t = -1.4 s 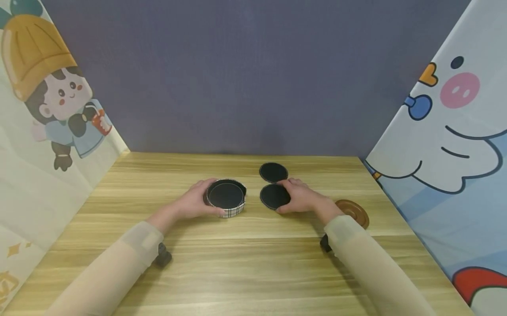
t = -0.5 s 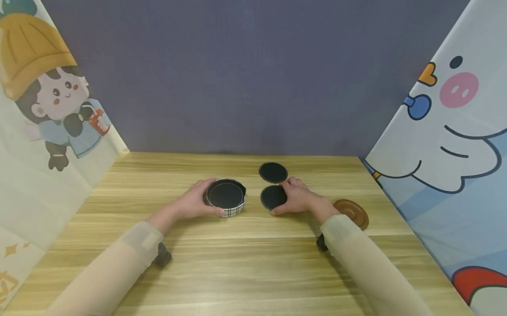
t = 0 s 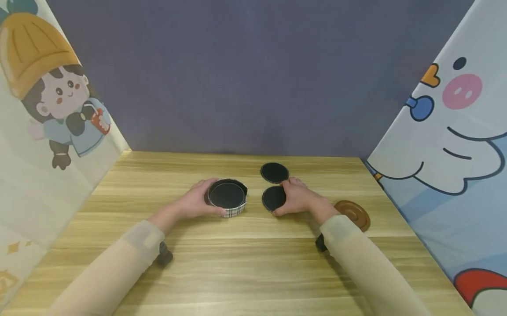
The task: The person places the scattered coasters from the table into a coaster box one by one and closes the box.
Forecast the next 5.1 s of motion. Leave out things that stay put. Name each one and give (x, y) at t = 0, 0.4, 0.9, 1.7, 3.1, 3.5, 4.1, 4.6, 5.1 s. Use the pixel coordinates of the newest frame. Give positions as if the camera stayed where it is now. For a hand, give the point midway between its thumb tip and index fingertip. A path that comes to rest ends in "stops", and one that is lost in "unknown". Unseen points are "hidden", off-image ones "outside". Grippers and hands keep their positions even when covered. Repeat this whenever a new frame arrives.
round black coaster: (276, 198) (276, 193) (272, 187) (252, 183) (225, 192) stops
right hand: (279, 201) (280, 192) (273, 188) (252, 184) (225, 194) (231, 188) (259, 176) (274, 170) (275, 170)

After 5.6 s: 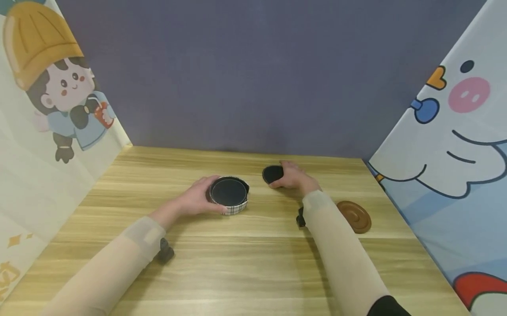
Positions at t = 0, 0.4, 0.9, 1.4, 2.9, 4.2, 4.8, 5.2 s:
round black coaster: (275, 175) (275, 179) (276, 185) (277, 193) (252, 181) (226, 190) stops
right hand: (277, 172) (277, 178) (279, 186) (278, 194) (250, 184) (224, 193) (231, 188) (259, 182)

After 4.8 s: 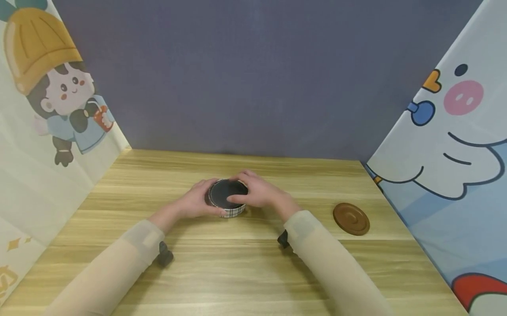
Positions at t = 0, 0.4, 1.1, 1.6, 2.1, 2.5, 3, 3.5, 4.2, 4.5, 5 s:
round brown wooden coaster: (351, 219) (351, 219) (351, 219) (351, 217) (351, 218) (348, 216) (333, 203) (301, 190) (253, 184) (241, 185) (228, 189)
right hand: (230, 190) (258, 184) (312, 195) (351, 213) (357, 220) (352, 217) (334, 203) (301, 191) (251, 187) (239, 189) (226, 193)

